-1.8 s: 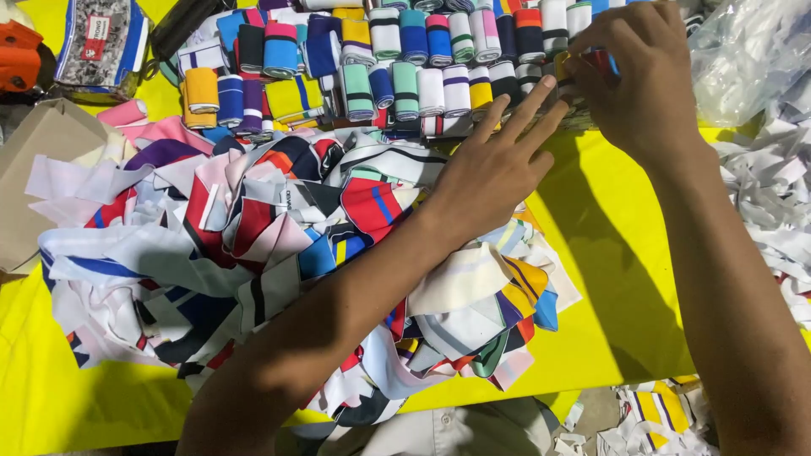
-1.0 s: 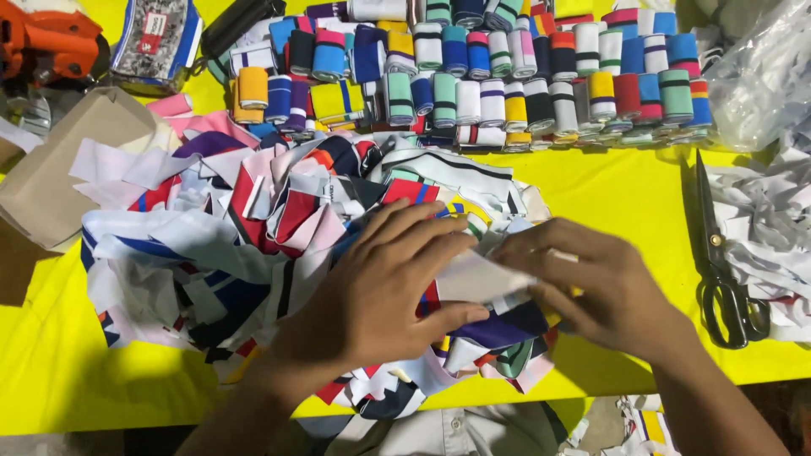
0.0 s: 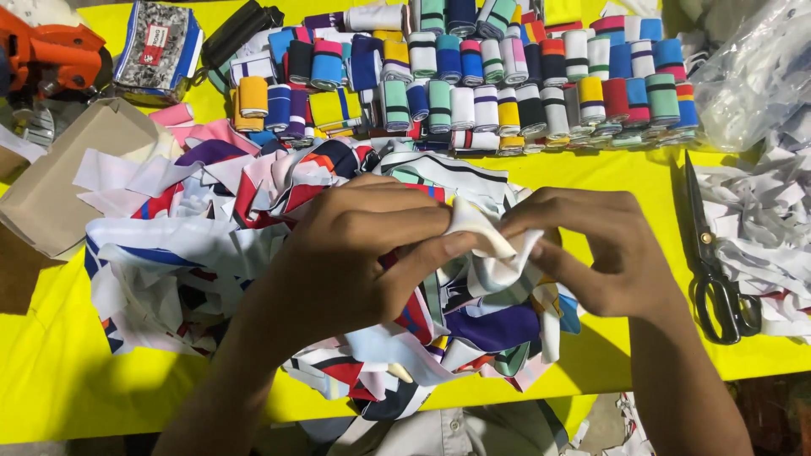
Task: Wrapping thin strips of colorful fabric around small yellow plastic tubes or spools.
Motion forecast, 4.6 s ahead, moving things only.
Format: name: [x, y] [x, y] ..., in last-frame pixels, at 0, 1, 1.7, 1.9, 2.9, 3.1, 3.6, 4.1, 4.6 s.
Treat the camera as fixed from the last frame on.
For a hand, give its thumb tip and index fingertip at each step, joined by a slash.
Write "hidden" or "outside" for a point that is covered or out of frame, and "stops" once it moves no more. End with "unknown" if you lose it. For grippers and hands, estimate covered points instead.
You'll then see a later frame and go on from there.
yellow and white fabric strip with purple stripe: [492, 247] [542, 206] [610, 159] [627, 148] [656, 182] [664, 175] [596, 206] [496, 245] [480, 189]
left hand: [476, 247]/[448, 258] [508, 207]/[492, 203] [409, 261]/[405, 250] [444, 242]/[439, 240] [382, 287]/[398, 245] [382, 300]/[395, 248] [483, 293]/[474, 280] [489, 257]/[485, 231] [483, 208]/[479, 161]
right hand: [527, 243]/[502, 236] [555, 179]/[552, 207] unknown

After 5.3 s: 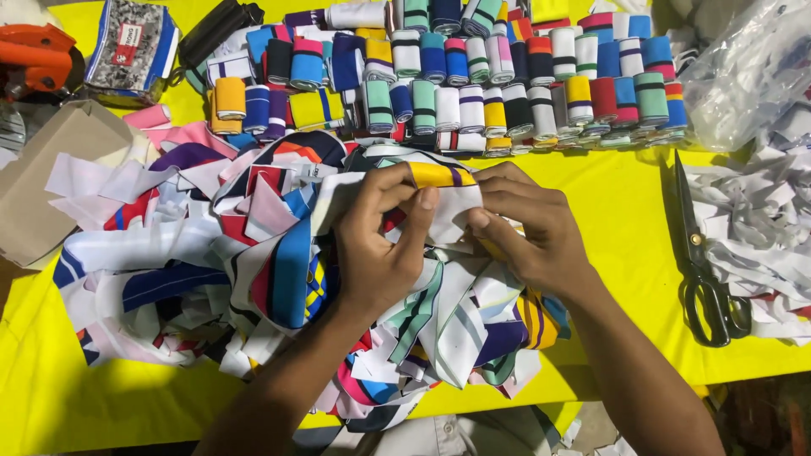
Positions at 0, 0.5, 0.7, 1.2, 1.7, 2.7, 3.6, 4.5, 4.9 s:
yellow and white fabric strip with purple stripe: [446, 196] [460, 210] [466, 206] [466, 212] [450, 216] [462, 213] [452, 214] [455, 209] [458, 208]
left hand: [431, 197]/[424, 173] [459, 209]/[466, 192] [465, 215]/[466, 194] [447, 206]/[459, 201] [442, 196]/[449, 191] [450, 200]/[455, 191] [448, 209]/[451, 191] [444, 200]/[452, 192] [438, 203]/[446, 193]
right hand: [471, 215]/[453, 214] [481, 206]/[477, 201] [489, 199]/[483, 193] [492, 211]/[501, 202] [491, 195]/[483, 181] [475, 204]/[476, 183] [476, 214]/[462, 207] [466, 202]/[463, 182] [462, 207]/[460, 185]

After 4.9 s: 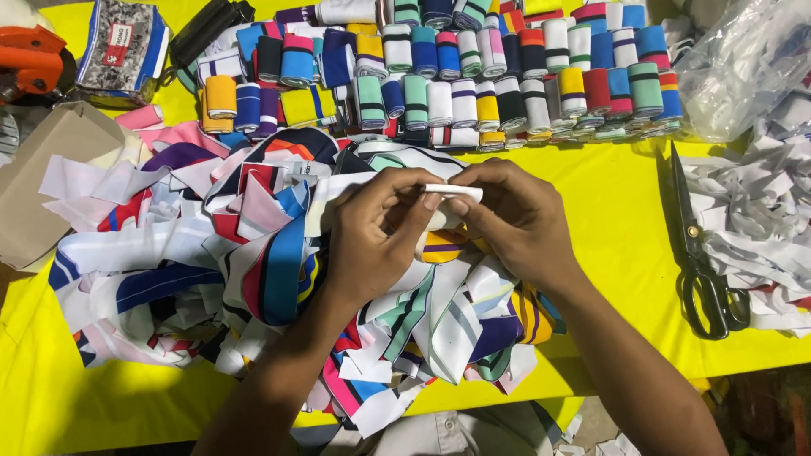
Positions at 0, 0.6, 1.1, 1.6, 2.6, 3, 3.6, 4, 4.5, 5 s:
left hand: [429, 199]/[438, 188] [413, 210]/[431, 200] [432, 203]/[429, 177] [421, 202]/[423, 188] [431, 200]/[430, 175] [422, 191]/[429, 177] [426, 196]/[431, 177] [436, 199]/[440, 182] [419, 195]/[436, 183] [428, 200]/[432, 173]
right hand: [455, 202]/[452, 179] [458, 209]/[452, 195] [451, 203]/[448, 178] [462, 200]/[459, 180] [466, 195]/[460, 173] [467, 196]/[464, 174] [474, 201]/[459, 181] [462, 199]/[454, 177] [471, 198]/[463, 182] [458, 207]/[454, 189]

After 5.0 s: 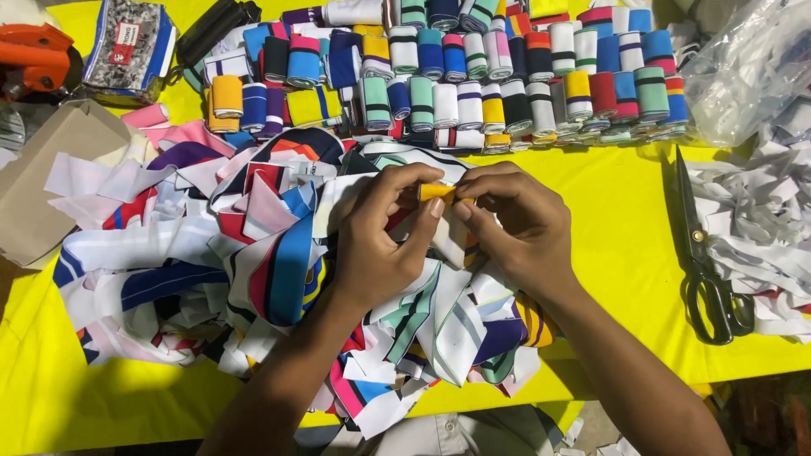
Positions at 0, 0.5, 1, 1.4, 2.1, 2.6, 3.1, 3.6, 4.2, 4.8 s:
left hand: [435, 203]/[439, 175] [442, 203]/[446, 186] [427, 198]/[442, 188] [434, 202]/[439, 179] [434, 198]/[437, 183] [436, 203]/[443, 187] [439, 200]/[442, 186] [425, 199]/[438, 189] [464, 227]/[445, 149] [440, 203]/[441, 186]
right hand: [464, 210]/[461, 191] [466, 206]/[460, 181] [471, 201]/[466, 182] [479, 202]/[464, 178] [469, 197]/[460, 172] [470, 200]/[464, 171] [464, 199]/[467, 153] [478, 197]/[467, 179] [461, 208]/[460, 183] [468, 209]/[467, 171]

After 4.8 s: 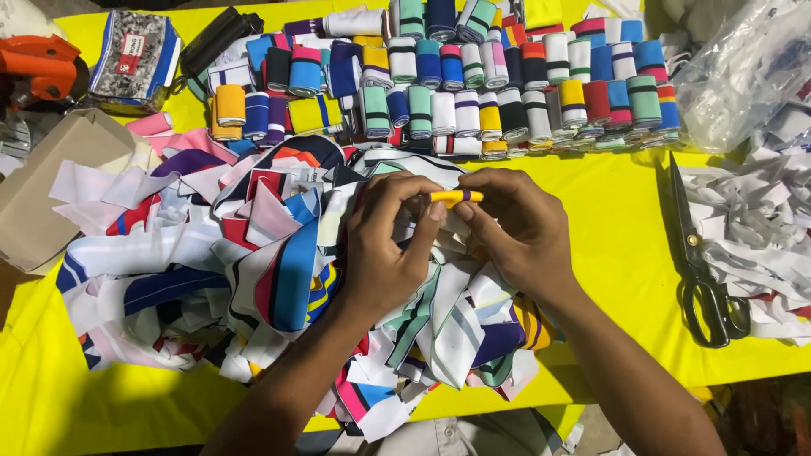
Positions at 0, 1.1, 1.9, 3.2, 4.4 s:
yellow and white fabric strip with purple stripe: [455, 198] [449, 197] [440, 204] [441, 202] [448, 200]
right hand: [465, 214]/[464, 176] [461, 214]/[453, 180] [460, 223]/[449, 200] [469, 217]/[461, 206] [464, 213]/[459, 187]

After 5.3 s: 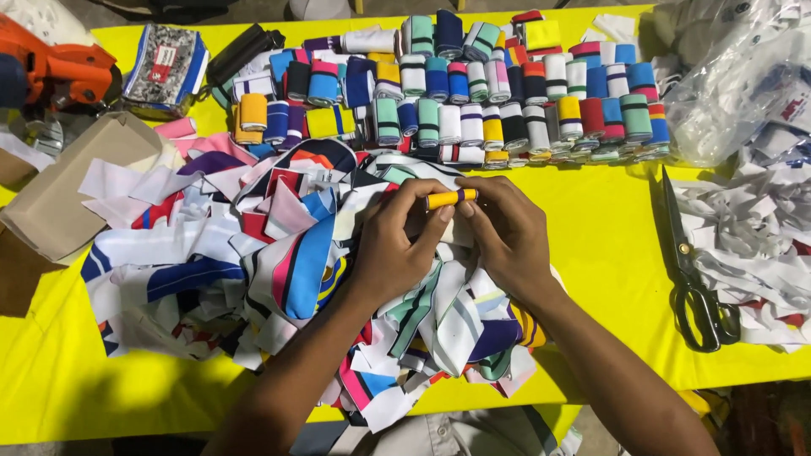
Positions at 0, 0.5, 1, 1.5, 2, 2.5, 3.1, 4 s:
yellow and white fabric strip with purple stripe: [450, 199] [452, 199] [449, 202] [451, 198] [451, 197] [454, 200] [450, 201] [478, 193]
left hand: [449, 208]/[448, 194] [439, 211]/[444, 194] [444, 209]/[443, 191] [442, 203]/[443, 191] [436, 202]/[443, 187] [436, 209]/[437, 194] [444, 208]/[441, 197] [462, 232]/[455, 204]
right hand: [467, 210]/[465, 179] [474, 211]/[468, 188] [470, 213]/[466, 187] [469, 213]/[459, 189] [472, 211]/[468, 186] [476, 214]/[471, 198] [467, 215]/[458, 190] [490, 204]/[488, 178]

